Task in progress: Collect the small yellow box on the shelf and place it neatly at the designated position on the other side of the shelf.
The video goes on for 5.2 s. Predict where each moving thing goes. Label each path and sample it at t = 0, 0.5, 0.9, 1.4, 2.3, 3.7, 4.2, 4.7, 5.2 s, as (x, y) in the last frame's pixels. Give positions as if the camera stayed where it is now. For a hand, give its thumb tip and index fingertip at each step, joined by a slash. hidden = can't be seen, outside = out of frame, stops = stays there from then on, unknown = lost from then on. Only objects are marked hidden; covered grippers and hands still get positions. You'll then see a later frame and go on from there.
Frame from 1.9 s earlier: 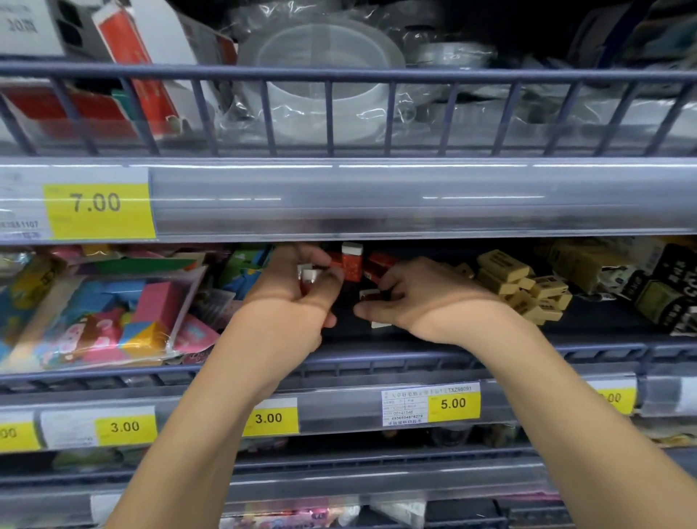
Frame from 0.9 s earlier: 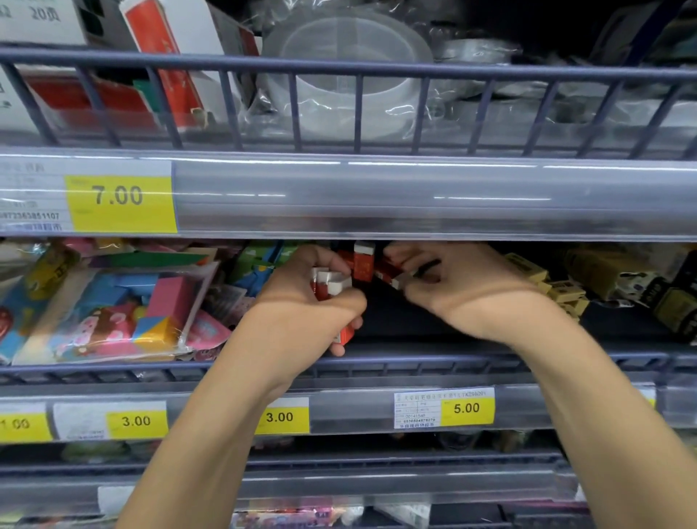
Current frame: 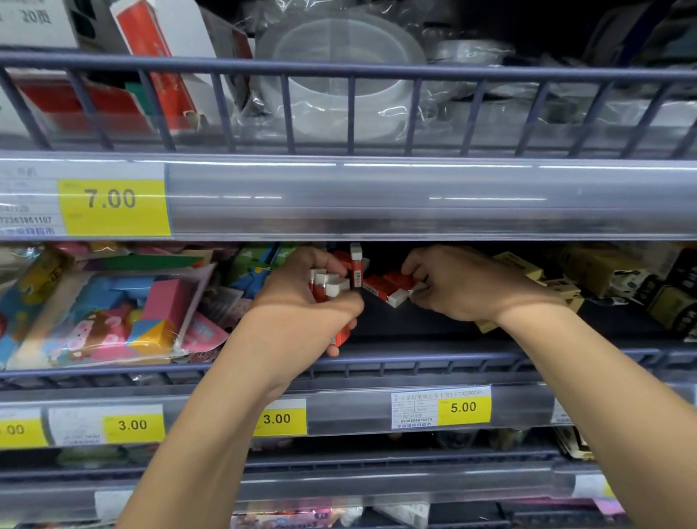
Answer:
bunch of red and white erasers: (329, 290) (346, 295) (335, 290) (331, 287) (341, 292) (341, 289) (339, 290) (302, 285) (264, 290)
red and white eraser: (401, 281) (383, 286) hidden hidden hidden hidden hidden hidden hidden
red and white eraser: (384, 290) (384, 290) (384, 290) (381, 291) (366, 285) hidden hidden hidden hidden
red and white eraser: (356, 265) (356, 265) (356, 265) (356, 265) (356, 265) (373, 278) hidden hidden hidden
red and white eraser: (342, 260) (342, 260) (342, 260) (342, 260) hidden hidden hidden hidden (360, 286)
left hand: (348, 297)/(343, 275) (380, 307)/(374, 261) (354, 309)/(354, 271) (353, 292)/(347, 272) (356, 303)/(358, 277) (365, 302)/(356, 269) (365, 298)/(355, 277) (337, 291)/(327, 263) (305, 293)/(293, 262)
right hand: (409, 293)/(397, 268) (387, 297)/(382, 265) (389, 277)/(384, 263) (388, 303)/(388, 288) (381, 302)/(376, 267) (369, 295)/(362, 260) (387, 303)/(364, 275) (356, 283)/(339, 243) (359, 299)/(351, 270)

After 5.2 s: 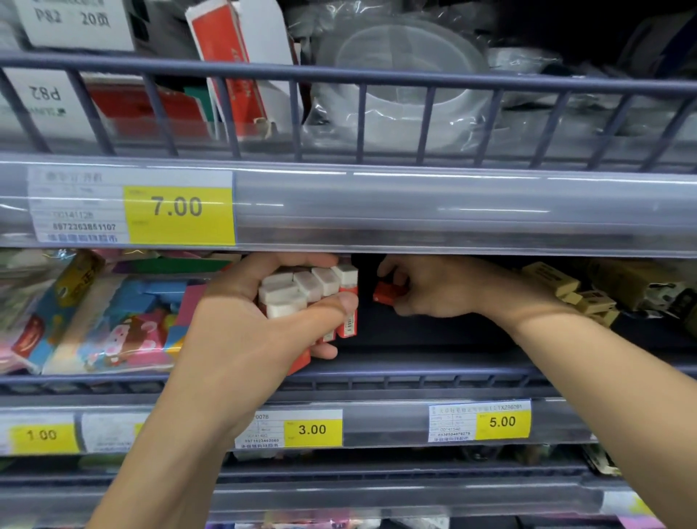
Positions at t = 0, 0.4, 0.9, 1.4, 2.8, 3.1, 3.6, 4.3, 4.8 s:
bunch of red and white erasers: (310, 300) (238, 332) outside outside hidden hidden outside outside outside
red and white eraser: (388, 293) (359, 291) (239, 458) outside outside outside outside outside outside
left hand: (351, 303)/(340, 272) (272, 335)/(260, 284) outside/(75, 448) outside unknown
right hand: (387, 307)/(377, 277) (358, 302)/(345, 295) (243, 468)/(219, 411) outside outside outside outside outside outside

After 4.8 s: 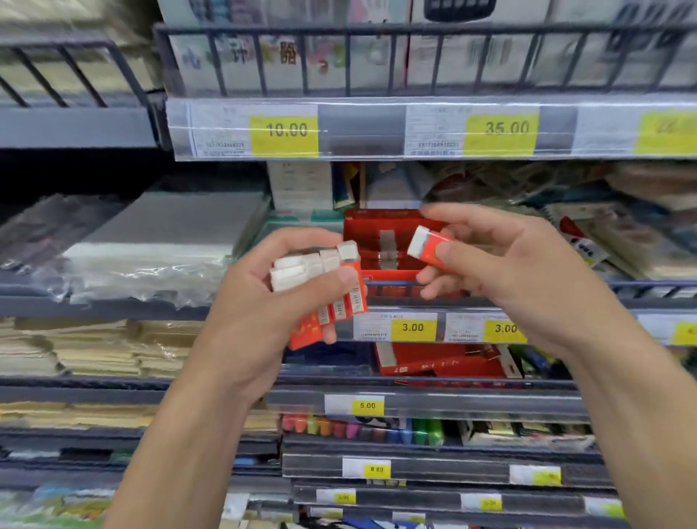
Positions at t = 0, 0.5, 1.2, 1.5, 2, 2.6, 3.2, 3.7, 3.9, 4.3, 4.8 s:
bunch of red and white erasers: (318, 289) (293, 262) (294, 255) (300, 254) (313, 248) (301, 241) (298, 245) (310, 247) (324, 248) (317, 246) (291, 245)
red and white eraser: (432, 249) (380, 232) hidden hidden hidden hidden hidden hidden hidden hidden hidden
red and white eraser: hidden hidden hidden hidden (345, 237) (372, 203) (413, 250) (409, 254) hidden hidden hidden
red and white eraser: hidden hidden hidden hidden hidden hidden hidden hidden hidden (351, 245) (384, 242)
left hand: (355, 272)/(339, 241) (325, 249)/(314, 223) (325, 239)/(315, 214) (333, 241)/(321, 214) (347, 233)/(332, 209) (332, 216)/(316, 201) (328, 217)/(309, 213) (341, 221)/(323, 213) (356, 226)/(342, 219) (363, 227)/(357, 219) (325, 218)/(306, 216)
right hand: (437, 245)/(424, 213) (384, 226)/(380, 209) (364, 266)/(366, 249) (365, 266)/(362, 252) (352, 249)/(341, 216) (370, 215)/(368, 192) (412, 262)/(398, 241) (401, 265)/(400, 262) (376, 244)/(359, 209) (349, 253)/(340, 215) (392, 234)/(380, 222)

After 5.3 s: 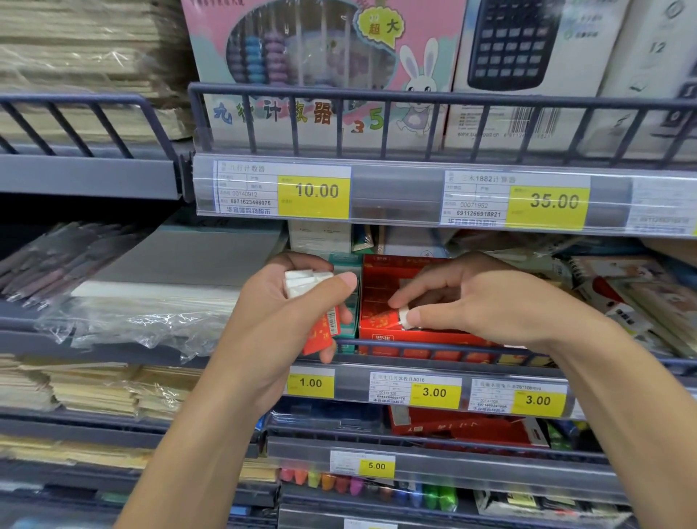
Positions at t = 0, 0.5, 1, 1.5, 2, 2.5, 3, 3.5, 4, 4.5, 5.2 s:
bunch of red and white erasers: (313, 305) (335, 313) (336, 310) (322, 304) (331, 310) (335, 314) (350, 312) (339, 305) (330, 300) (317, 284) (336, 289)
red and white eraser: hidden hidden (366, 301) (434, 271) (448, 324) (444, 326) (444, 327) hidden hidden hidden hidden
red and white eraser: hidden hidden hidden hidden hidden hidden hidden (361, 314) (407, 289) (391, 268) (383, 265)
left hand: (355, 280)/(335, 273) (381, 293)/(363, 282) (388, 292)/(366, 283) (368, 272)/(342, 268) (373, 264)/(352, 279) (371, 270)/(355, 284) (388, 266)/(369, 287) (361, 232)/(371, 280) (345, 297)/(336, 284) (346, 278)/(343, 283) (359, 269)/(368, 279)
right hand: (400, 316)/(390, 307) (411, 305)/(388, 305) (358, 334)/(352, 277) (429, 278)/(423, 252) (448, 320)/(433, 318) (468, 316)/(425, 334) (459, 330)/(419, 332) (356, 338)/(350, 276) (405, 290)/(403, 266) (388, 273)/(395, 259) (381, 274)/(383, 259)

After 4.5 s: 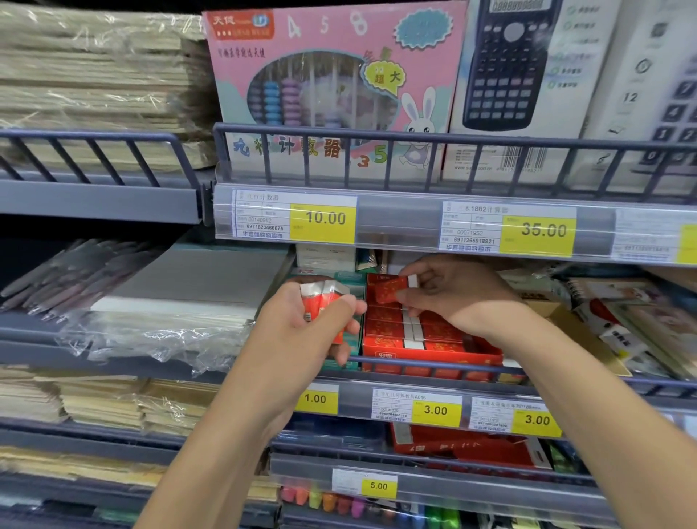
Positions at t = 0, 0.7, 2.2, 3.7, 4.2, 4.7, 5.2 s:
bunch of red and white erasers: (323, 303) (342, 309) hidden hidden hidden hidden hidden
red and white eraser: hidden (359, 313) (441, 292) hidden hidden hidden hidden
red and white eraser: hidden (329, 301) (335, 305) (390, 306) (385, 317) hidden hidden
left hand: (351, 297)/(348, 302) (364, 289)/(372, 299) (352, 292)/(358, 293) (366, 344)/(344, 358) (360, 345)/(349, 354) outside outside
right hand: (391, 293)/(398, 279) (384, 294)/(386, 279) (434, 297)/(421, 280) (395, 305)/(392, 294) (388, 310)/(383, 299) outside outside

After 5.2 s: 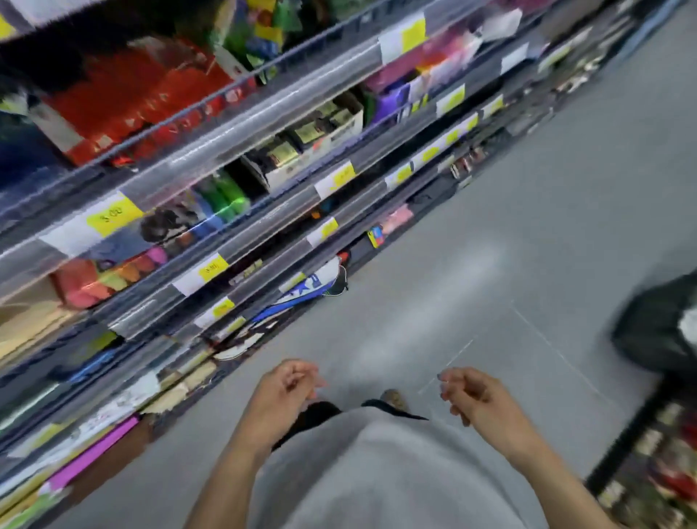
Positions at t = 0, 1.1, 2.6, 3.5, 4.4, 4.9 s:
left hand: (309, 378)/(316, 375) (517, 165)/(524, 163) outside outside outside outside
right hand: (446, 388)/(438, 384) (631, 219)/(628, 206) outside outside outside outside

